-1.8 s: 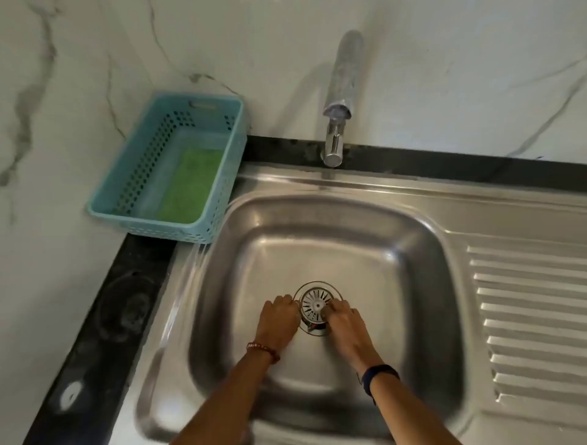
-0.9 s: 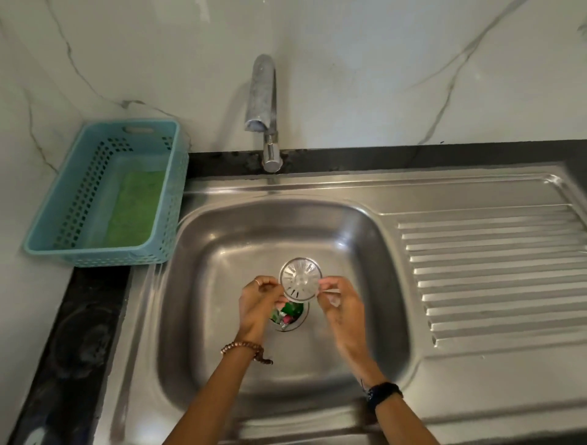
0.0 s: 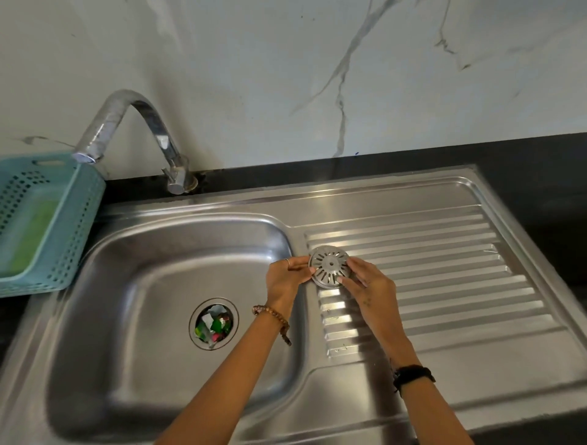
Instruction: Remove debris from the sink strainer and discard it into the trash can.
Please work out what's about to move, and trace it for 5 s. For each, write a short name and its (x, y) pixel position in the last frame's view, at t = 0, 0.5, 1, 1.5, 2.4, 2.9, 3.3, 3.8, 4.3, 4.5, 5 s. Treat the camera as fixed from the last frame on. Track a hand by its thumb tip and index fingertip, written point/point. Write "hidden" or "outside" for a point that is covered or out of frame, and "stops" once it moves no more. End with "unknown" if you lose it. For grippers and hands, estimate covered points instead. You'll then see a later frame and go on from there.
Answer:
orange wrapper scrap: hidden hidden hidden hidden (29, 433) outside outside hidden hidden hidden hidden
pink and silver wrapper scrap: (216, 338) (216, 338) (216, 338) (184, 352) (61, 407) outside outside hidden hidden hidden hidden
left hand: (314, 273)/(308, 261) (305, 268)/(307, 261) (183, 318)/(193, 314) (195, 318)/(195, 321) (21, 429)/(14, 432) outside outside outside outside outside (187, 326)/(187, 318)
right hand: (341, 277)/(347, 256) (323, 267)/(327, 252) (217, 317)/(218, 317) (218, 323)/(222, 308) (70, 397)/(75, 399) outside outside outside outside outside (215, 314)/(224, 313)

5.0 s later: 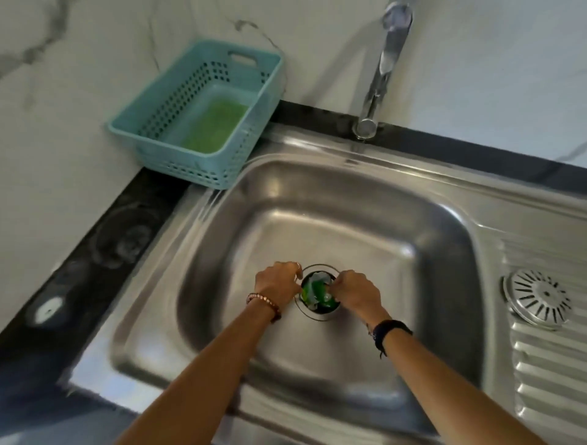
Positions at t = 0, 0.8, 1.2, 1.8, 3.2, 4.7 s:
green and clear wrapper scraps: (318, 290) (309, 263) (122, 378) outside hidden hidden
green, yellow and red wrapper scraps: hidden (323, 298) (323, 298) (323, 298) (323, 298) (289, 273)
left hand: (300, 283)/(300, 274) (288, 274)/(289, 276) (106, 397)/(97, 420) outside (84, 317)/(75, 339) (260, 283)/(265, 295)
right hand: (332, 284)/(337, 287) (310, 264)/(312, 273) (132, 379)/(126, 404) outside (80, 290)/(62, 339) (297, 273)/(297, 285)

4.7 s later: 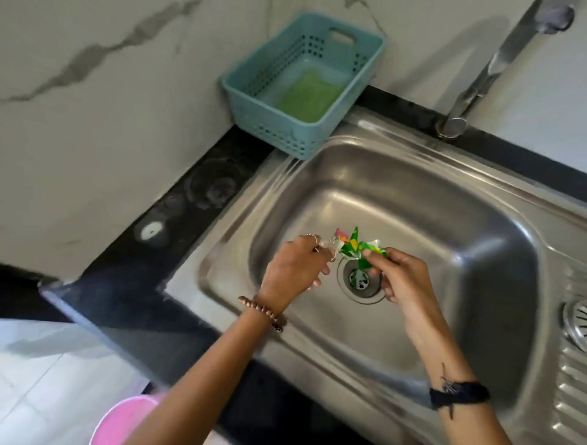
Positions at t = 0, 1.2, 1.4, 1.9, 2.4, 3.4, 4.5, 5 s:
green, yellow and red wrapper scraps: (356, 248) outside (132, 444) hidden hidden hidden (135, 438) (135, 438)
small green and white scraps: (359, 279) (359, 279) (359, 279) (359, 279) (359, 279) hidden outside outside
left hand: (328, 250)/(332, 262) outside outside (15, 437)/outside (341, 282)/(359, 316) (348, 271)/(345, 275) outside outside
right hand: (364, 249)/(363, 259) outside outside (32, 414)/(28, 436) (344, 260)/(355, 305) (366, 277)/(368, 278) outside outside

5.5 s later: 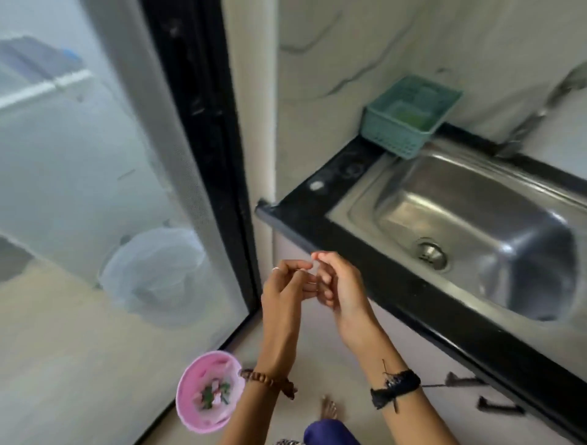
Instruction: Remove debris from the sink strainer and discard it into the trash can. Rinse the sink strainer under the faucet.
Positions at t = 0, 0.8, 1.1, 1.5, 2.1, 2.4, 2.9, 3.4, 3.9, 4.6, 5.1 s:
round metal sink strainer: outside outside outside (579, 255) (468, 191) (468, 198) (460, 201) (460, 199) (458, 208) (459, 204) (454, 198)
chrome faucet handle: (509, 147) (509, 147) (509, 147) (509, 147) (519, 129) (514, 119) (531, 109) stops
left hand: (305, 272)/(317, 267) outside outside (575, 244)/(580, 244) (460, 179)/(462, 176) (460, 186)/(464, 183) (458, 194)/(461, 194) (457, 189)/(460, 188) (453, 199)/(456, 202) (455, 194)/(458, 191) (452, 197)/(454, 196)
right hand: (317, 258)/(317, 267) outside outside outside (505, 141)/(521, 137) (507, 144)/(506, 132) (473, 200)/(480, 186) (471, 187)/(467, 181) (464, 210)/(462, 203) (458, 222)/(456, 192) (473, 187)/(469, 185)

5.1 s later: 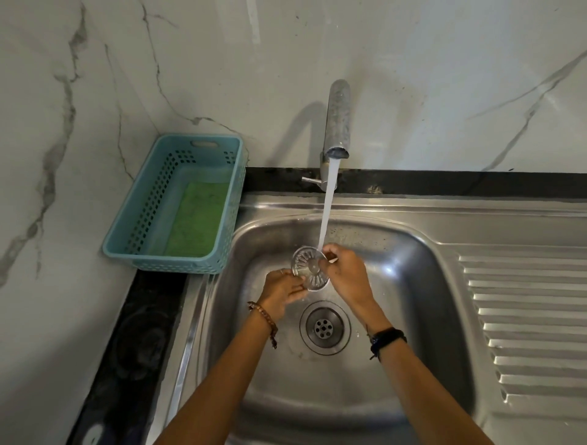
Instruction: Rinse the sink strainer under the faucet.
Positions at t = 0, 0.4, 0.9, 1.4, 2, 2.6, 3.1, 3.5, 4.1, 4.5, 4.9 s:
round metal sink strainer: (310, 267) (318, 262) (314, 256) (317, 264) (318, 270) (341, 302) (329, 319) (324, 324) (320, 330) stops
left hand: (306, 280)/(308, 273) (304, 270)/(305, 269) (295, 257)/(292, 258) (301, 271)/(297, 264) (302, 277)/(298, 270) (312, 303)/(308, 304) (306, 318)/(304, 314) (301, 325)/(308, 318) (300, 321)/(296, 307) (310, 324)/(314, 316) (217, 237)/(222, 228)
right hand: (320, 258)/(315, 255) (327, 255)/(323, 249) (324, 251)/(324, 249) (331, 171)/(328, 169) (333, 235)/(331, 233) (364, 308)/(360, 303) (351, 312)/(355, 307) (347, 316)/(344, 310) (343, 321)/(346, 305) (330, 318)/(327, 318) (226, 228)/(219, 234)

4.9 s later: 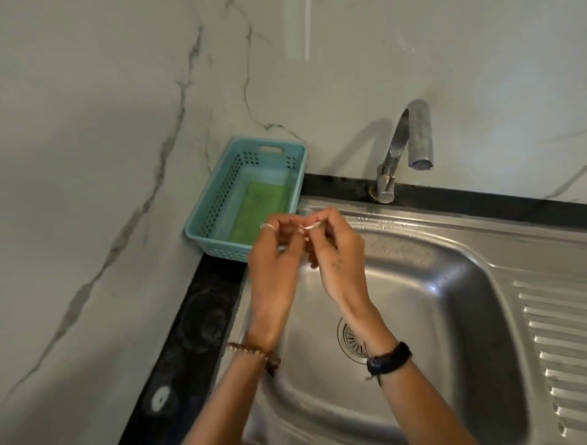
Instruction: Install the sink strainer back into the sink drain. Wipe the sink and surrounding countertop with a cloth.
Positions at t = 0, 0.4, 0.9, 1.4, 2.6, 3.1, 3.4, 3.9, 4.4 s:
green cleaning cloth: (260, 212) (260, 212) (264, 213) (322, 173) (315, 242) (304, 218) (311, 215) (361, 222) (354, 225)
left hand: (300, 230)/(309, 222) (243, 192)/(241, 195) (248, 195)/(251, 199) (339, 176)/(342, 169) (292, 225)/(280, 227) (293, 224)/(280, 223) (290, 235)/(278, 232) (332, 268)/(335, 226) (316, 239)/(308, 204)
right hand: (308, 223)/(302, 227) (243, 187)/(248, 191) (243, 192)/(255, 196) (351, 143)/(318, 140) (267, 242)/(268, 222) (282, 237)/(277, 210) (308, 236)/(304, 203) (354, 241)/(359, 205) (316, 245)/(316, 213)

